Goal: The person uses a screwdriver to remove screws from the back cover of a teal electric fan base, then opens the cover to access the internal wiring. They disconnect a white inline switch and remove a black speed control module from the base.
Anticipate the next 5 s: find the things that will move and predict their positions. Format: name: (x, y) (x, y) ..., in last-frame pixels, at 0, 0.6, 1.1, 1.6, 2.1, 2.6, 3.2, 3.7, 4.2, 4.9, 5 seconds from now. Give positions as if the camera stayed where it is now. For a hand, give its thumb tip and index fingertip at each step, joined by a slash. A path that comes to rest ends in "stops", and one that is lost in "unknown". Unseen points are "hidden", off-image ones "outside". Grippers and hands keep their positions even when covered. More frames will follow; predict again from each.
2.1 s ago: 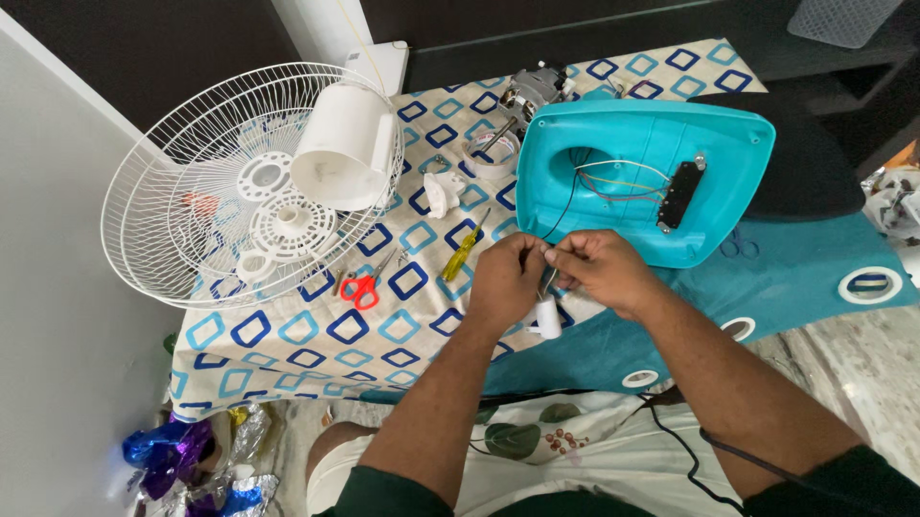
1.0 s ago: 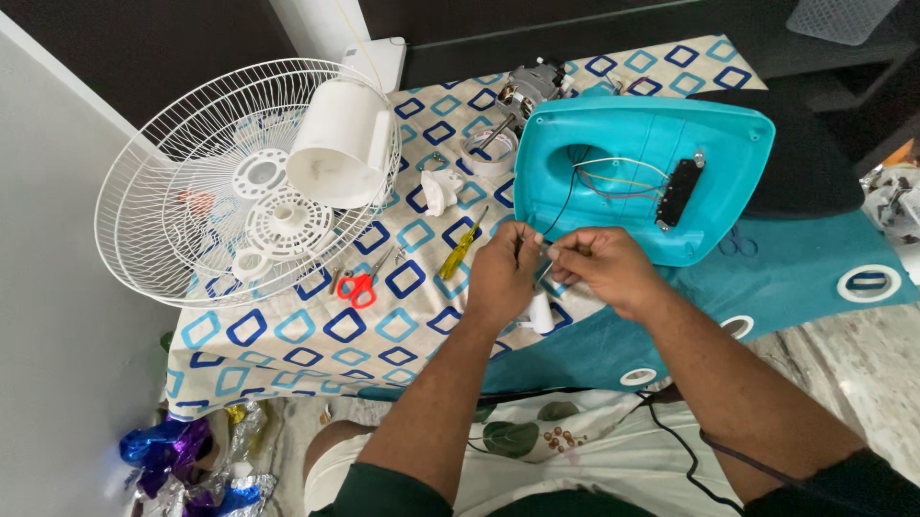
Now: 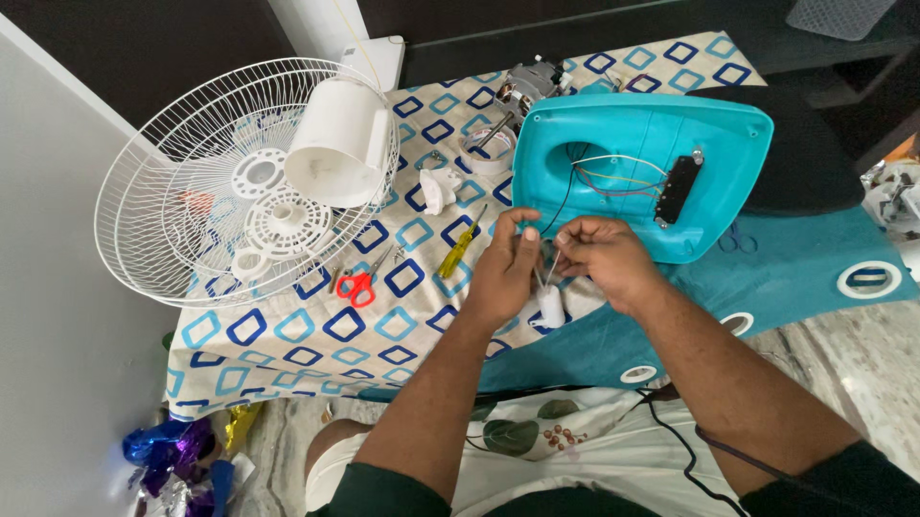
white cylindrical capacitor with wires: (551, 306) (548, 286) (433, 272) (397, 253) (427, 242) stops
yellow screwdriver: (459, 248) (459, 248) (459, 248) (459, 248) (459, 248) (459, 248) (459, 248) (459, 248) (486, 225) (626, 299) (652, 294)
left hand: (534, 236)/(532, 220) (563, 300)/(538, 244) (456, 275)/(442, 248) (410, 261)/(395, 230) (444, 254)/(415, 235) (487, 252)/(467, 226) (624, 251)/(618, 224) (564, 258)/(559, 232) (476, 271)/(483, 231) (638, 282)/(633, 246) (658, 280)/(652, 249)
right hand: (562, 239)/(558, 244) (575, 232)/(568, 236) (564, 238)/(562, 243) (565, 233)/(561, 241) (569, 241)/(564, 243) (575, 255)/(575, 257) (707, 227)/(762, 206) (677, 250)/(713, 231) (684, 260)/(710, 229) (674, 291)/(661, 298) (665, 291)/(643, 299)

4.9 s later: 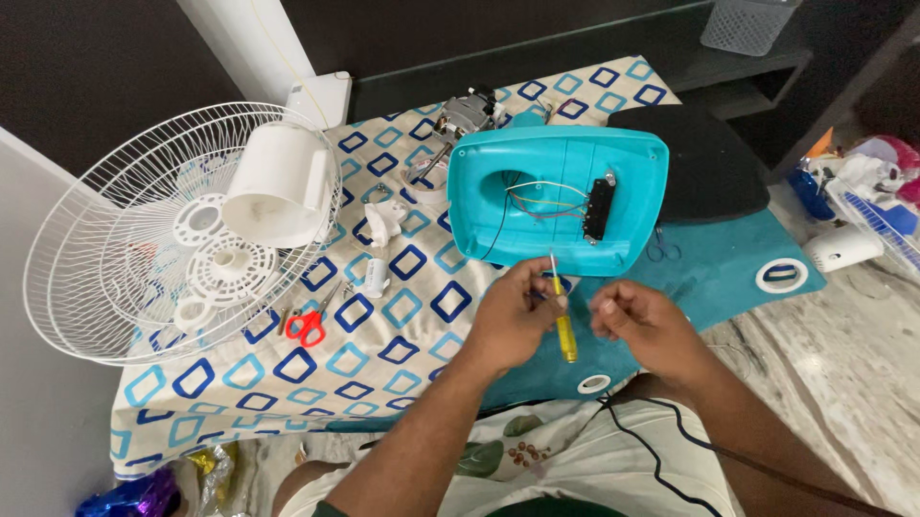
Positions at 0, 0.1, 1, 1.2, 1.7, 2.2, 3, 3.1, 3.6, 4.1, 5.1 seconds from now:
yellow screwdriver: (562, 313) (588, 305) (601, 296) (603, 299) (611, 275) (608, 277) (597, 283) (600, 282) (594, 284) (590, 288) (596, 282)
left hand: (568, 297)/(562, 262) (588, 293)/(582, 263) (588, 243)/(590, 229) (587, 245)/(589, 228) (591, 254)/(588, 227) (601, 257)/(591, 227) (603, 246)/(589, 219) (603, 246)/(588, 218) (599, 248)/(588, 222) stops
right hand: (608, 300)/(599, 307) (600, 301)/(583, 310) (603, 288)/(590, 301) (602, 285)/(591, 300) (604, 269)/(615, 289) (592, 284)/(618, 287) (605, 283)/(592, 285) (601, 284)/(594, 286) (605, 288)/(583, 287) (605, 288)/(583, 293) (589, 286)/(594, 293)

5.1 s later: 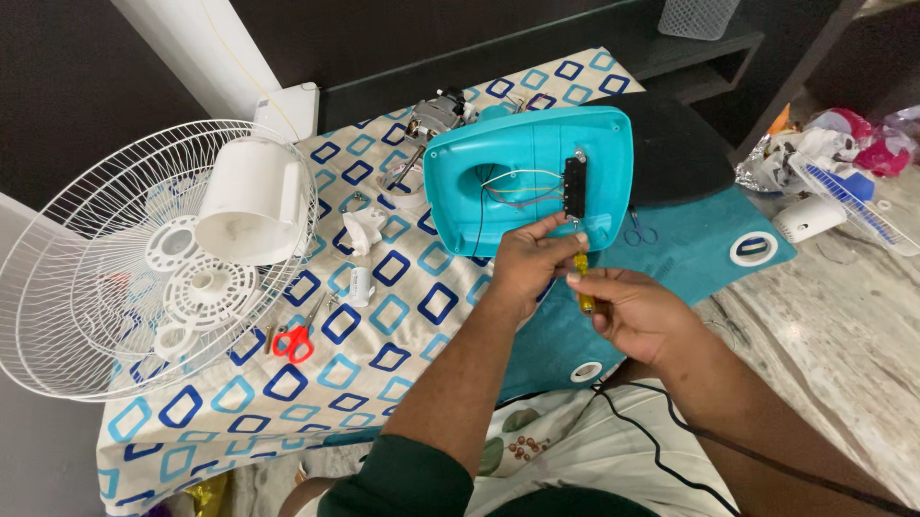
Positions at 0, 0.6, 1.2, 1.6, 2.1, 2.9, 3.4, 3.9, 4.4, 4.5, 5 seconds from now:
yellow screwdriver: (582, 273) (583, 272) (582, 271) (585, 272) (587, 270) (646, 210) stops
left hand: (583, 240)/(573, 215) (584, 241)/(572, 218) (585, 239)/(574, 215) (587, 238)/(575, 214) (587, 237)/(579, 216) (590, 225)/(571, 230) (584, 218)/(576, 237) (579, 221)/(586, 247) (579, 225)/(589, 245) (581, 229)/(589, 248) (485, 283)/(478, 271)
right hand: (575, 278)/(581, 283) (579, 272)/(564, 278) (578, 273)/(568, 278) (585, 264)/(577, 271) (587, 262)/(578, 268) (603, 222)/(610, 214) (602, 227)/(606, 220) (603, 228)/(607, 219) (601, 230)/(608, 223) stops

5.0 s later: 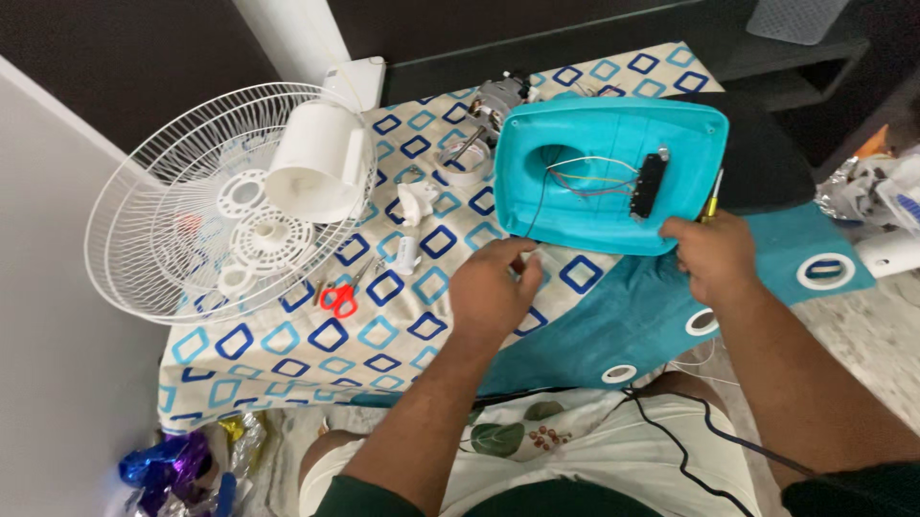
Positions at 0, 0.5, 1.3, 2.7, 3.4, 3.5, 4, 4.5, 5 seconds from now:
yellow screwdriver: (712, 207) (715, 204) (727, 249) (657, 215) (665, 214) (671, 212) (676, 213) (674, 215) (649, 207)
left hand: (536, 261)/(530, 248) (368, 297)/(365, 289) (419, 262)/(418, 249) (656, 150)/(670, 130) (653, 154)/(665, 136) (653, 156)/(665, 137) (656, 156)/(666, 137) (655, 159)/(665, 139) (652, 163)/(664, 141)
right hand: (663, 227)/(671, 225) (664, 227)/(676, 225) (762, 200)/(729, 217) (666, 181)/(644, 195) (676, 180)/(652, 194) (679, 177)/(657, 192) (682, 178)/(661, 192) (674, 170)/(664, 194) (668, 174)/(652, 179)

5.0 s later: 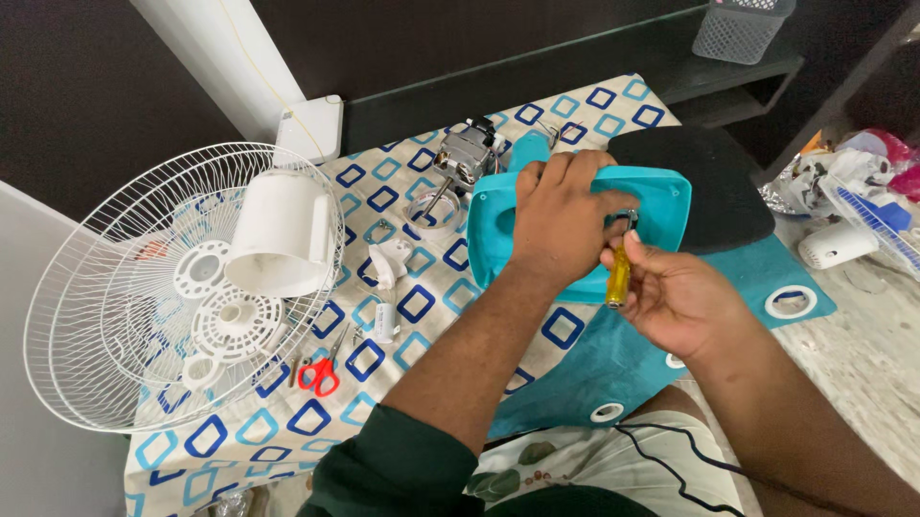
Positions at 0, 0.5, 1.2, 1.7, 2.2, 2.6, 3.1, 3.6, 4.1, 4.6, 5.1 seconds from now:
yellow screwdriver: (621, 269) (649, 272) (647, 264) (644, 272) (660, 266) (652, 275) (654, 267) (660, 280) (679, 231) (663, 220) (669, 223)
left hand: (620, 231)/(630, 210) (621, 227)/(628, 207) (621, 230)/(628, 206) (621, 228)/(628, 207) (621, 228)/(630, 206) (622, 229)/(630, 206) (624, 233)/(630, 208) (621, 230)/(628, 209) (618, 229)/(625, 198) (614, 230)/(614, 211) (612, 233)/(608, 219)
right hand: (636, 235)/(621, 240) (659, 220)/(639, 251) (656, 238)/(638, 240) (656, 240)/(625, 253) (664, 228)/(636, 241) (646, 241)/(633, 243) (649, 233)/(632, 236) (653, 233)/(627, 240) (626, 225)/(646, 220) stops

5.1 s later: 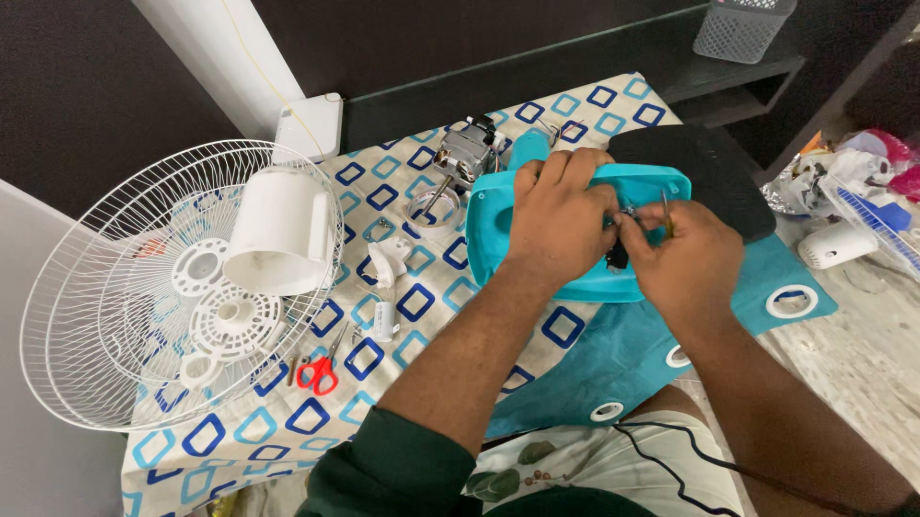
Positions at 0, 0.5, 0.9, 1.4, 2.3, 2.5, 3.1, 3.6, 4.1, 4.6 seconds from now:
yellow screwdriver: (668, 223) (650, 224) (648, 250) (646, 280) (631, 280) (634, 279) (645, 273) (639, 271) (649, 278) (640, 286)
left hand: (611, 233)/(608, 219) (612, 231)/(604, 220) (617, 231)/(610, 213) (620, 232)/(632, 202) stops
right hand: (622, 219)/(644, 214) (629, 220)/(643, 219) (635, 225)/(661, 226) (636, 275)/(609, 261) (645, 258)/(612, 265) (646, 258)/(613, 263) (657, 231)/(629, 259) (650, 232)/(634, 247) (662, 233)/(636, 250) (629, 256)/(633, 255)

